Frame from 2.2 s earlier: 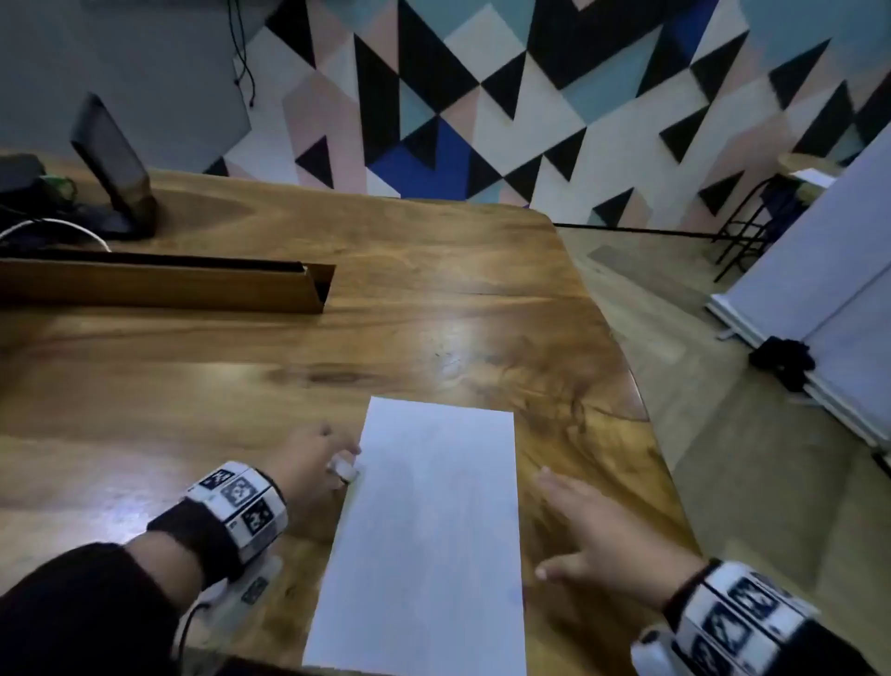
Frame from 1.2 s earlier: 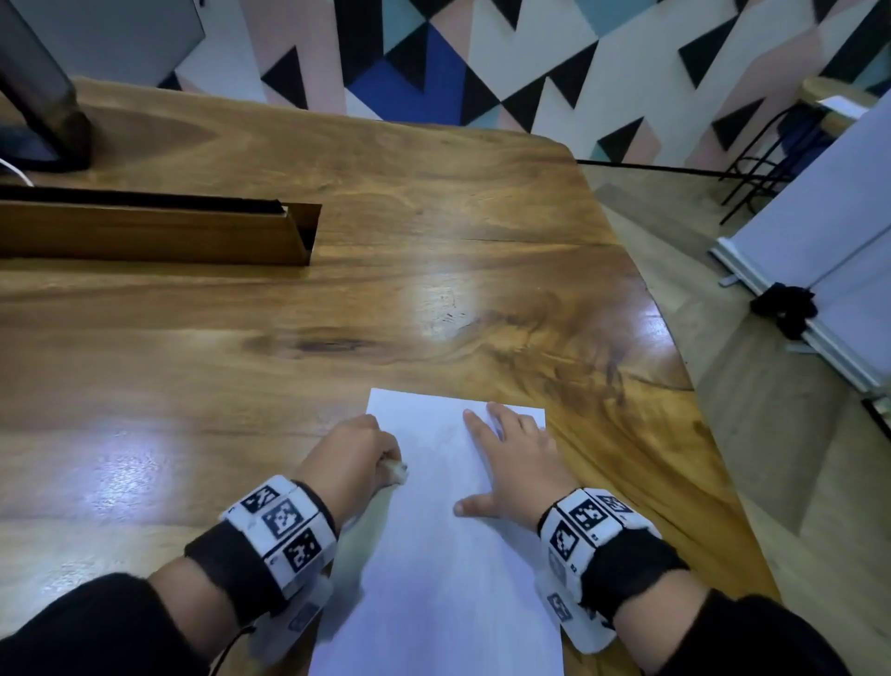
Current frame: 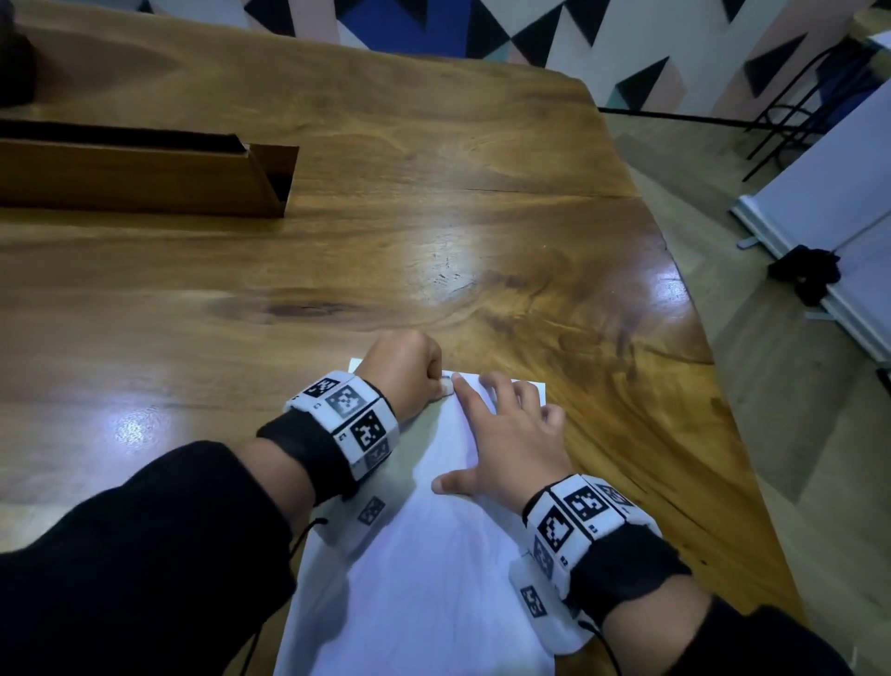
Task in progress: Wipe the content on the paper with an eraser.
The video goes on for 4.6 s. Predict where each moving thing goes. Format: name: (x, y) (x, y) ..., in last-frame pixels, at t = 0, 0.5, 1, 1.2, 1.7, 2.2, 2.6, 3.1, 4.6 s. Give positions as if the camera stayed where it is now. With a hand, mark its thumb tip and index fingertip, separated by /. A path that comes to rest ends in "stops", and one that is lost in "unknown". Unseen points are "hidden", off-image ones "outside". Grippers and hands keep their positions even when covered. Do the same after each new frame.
small white eraser: (444, 386) (430, 388) (413, 437) (423, 401) (438, 385) (432, 448) (435, 432) (428, 402) (394, 434)
left hand: (451, 385)/(437, 383) (442, 389)/(426, 385) (427, 432)/(413, 422) (432, 397)/(418, 397) (448, 385)/(436, 380) (437, 446)/(436, 435) (440, 428)/(436, 418) (432, 400)/(424, 401) (396, 434)/(392, 426)

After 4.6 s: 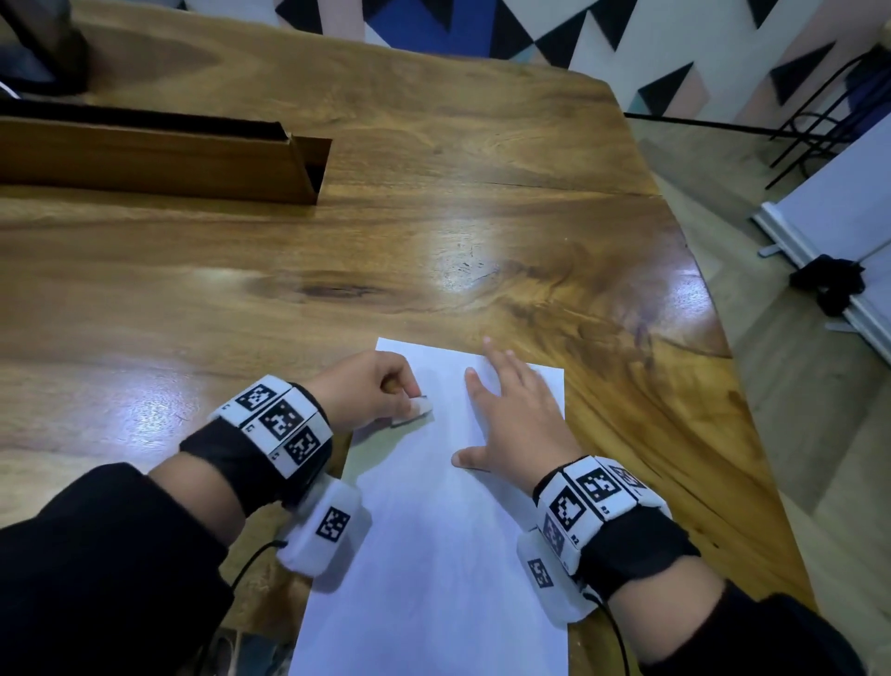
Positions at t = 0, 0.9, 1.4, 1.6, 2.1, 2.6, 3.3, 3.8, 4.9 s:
small white eraser: (418, 408) (413, 423) (407, 421) (414, 398) (400, 455) (413, 399) (382, 462) (398, 398) (407, 380)
left hand: (419, 408)/(416, 401) (420, 420)/(414, 414) (412, 413)/(411, 406) (417, 395)/(412, 395) (408, 450)/(404, 444) (419, 403)/(413, 399) (395, 456)/(388, 450) (408, 394)/(398, 391) (419, 376)/(410, 372)
right hand: (445, 450)/(466, 357) (427, 469)/(442, 358) (426, 468)/(441, 358) (426, 469)/(441, 359) (427, 471)/(442, 359) (427, 469)/(440, 359) (427, 472)/(440, 359) (427, 469)/(442, 359) (427, 470)/(430, 363)

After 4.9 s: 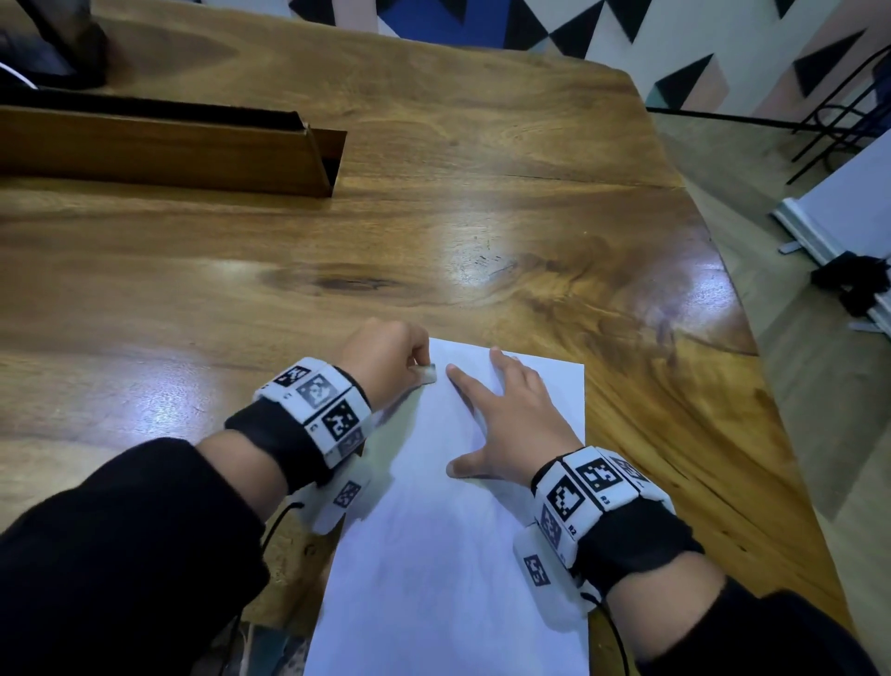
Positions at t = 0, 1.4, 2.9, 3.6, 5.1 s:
small white eraser: (425, 374) (443, 429) (421, 428) (416, 431) (417, 444)
white sheet of paper: (466, 493) (466, 493) (466, 493) (466, 493) (449, 490)
left hand: (436, 370)/(427, 365) (452, 421)/(438, 425) (427, 423)/(417, 429) (427, 434)/(413, 430) (422, 435)/(425, 429)
right hand: (444, 465)/(448, 357) (442, 464)/(451, 356) (443, 465)/(455, 354) (443, 465)/(454, 355) (488, 484)/(510, 364)

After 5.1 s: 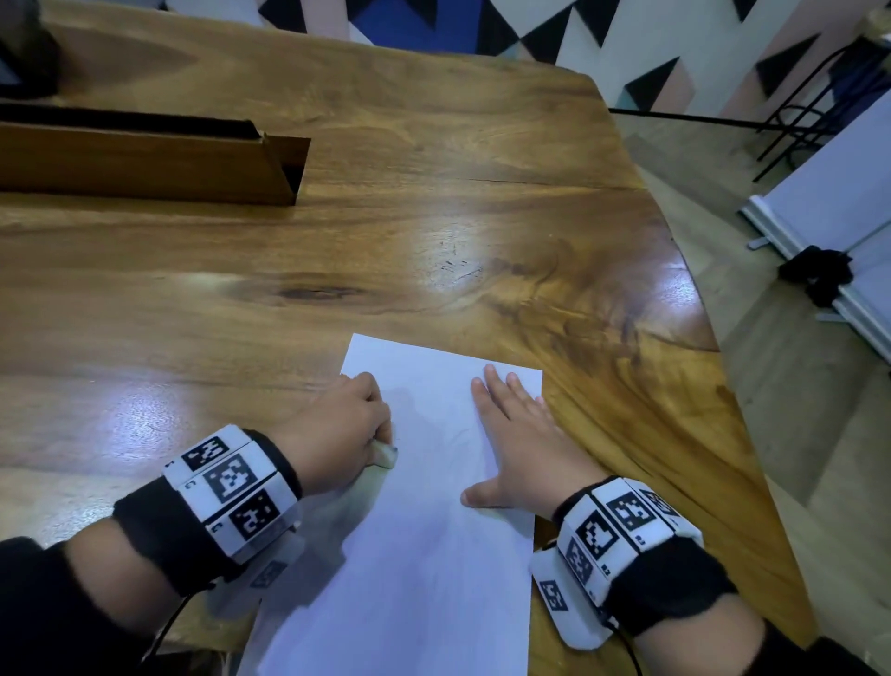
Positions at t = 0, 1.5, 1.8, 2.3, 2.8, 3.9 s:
small white eraser: (383, 454) (444, 404) (434, 418) (430, 421) (411, 452) (451, 414)
left hand: (388, 445)/(391, 439) (447, 396)/(442, 394) (436, 417)/(434, 413) (434, 413)/(434, 410) (418, 444)/(416, 444) (459, 404)/(458, 399)

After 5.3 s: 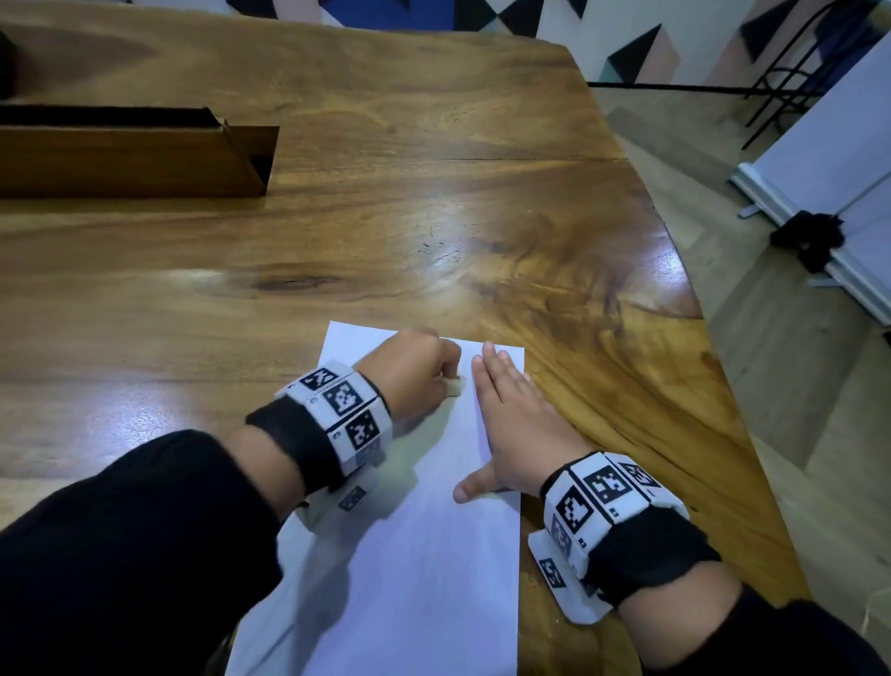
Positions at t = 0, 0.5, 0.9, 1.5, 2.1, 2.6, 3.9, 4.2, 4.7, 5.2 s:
small white eraser: (451, 387) (448, 415) (449, 416) (436, 477) (388, 416) (453, 490) (439, 523) (393, 467) (380, 463) (374, 418)
white sheet of paper: (402, 482) (402, 482) (402, 482) (402, 482) (402, 482) (402, 482) (402, 482) (399, 491) (417, 469) (420, 460)
left hand: (451, 381)/(451, 383) (435, 405)/(441, 413) (436, 407)/(438, 414) (433, 467)/(433, 473) (400, 413)/(393, 408) (459, 477)/(452, 481) (444, 513)/(446, 511) (400, 467)/(395, 456) (385, 442)/(398, 447) (374, 416)/(377, 402)
right hand: (445, 492)/(477, 345) (445, 490)/(477, 347) (446, 494)/(476, 348) (444, 489)/(478, 347) (456, 506)/(481, 355) (459, 516)/(484, 358) (458, 508)/(481, 355) (471, 423)/(518, 328) (470, 408)/(487, 326) (463, 475)/(472, 344)

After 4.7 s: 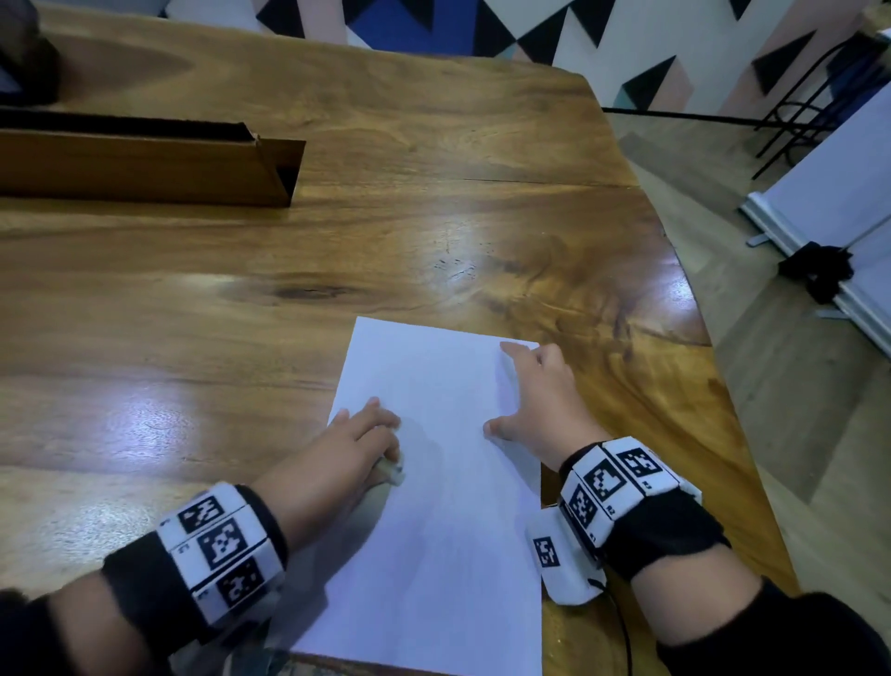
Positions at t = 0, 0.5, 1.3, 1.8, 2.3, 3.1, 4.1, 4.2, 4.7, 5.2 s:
small white eraser: (390, 473) (386, 429) (498, 422) (495, 409) (487, 453) (475, 451) (430, 531) (432, 531) (473, 520) (457, 535)
left hand: (396, 452)/(408, 458) (386, 426)/(389, 413) (503, 416)/(503, 402) (501, 402)/(497, 396) (485, 444)/(479, 448) (466, 443)/(462, 451) (441, 524)/(428, 530) (446, 530)/(430, 523) (474, 509)/(464, 514) (458, 519)/(458, 525)
right hand: (480, 423)/(499, 343) (470, 489)/(484, 360) (484, 512)/(513, 369) (483, 512)/(515, 368) (484, 514)/(517, 370) (484, 517)/(517, 373) (484, 518)/(516, 374) (485, 523)/(517, 374) (487, 533)/(517, 376) (485, 533)/(517, 376)

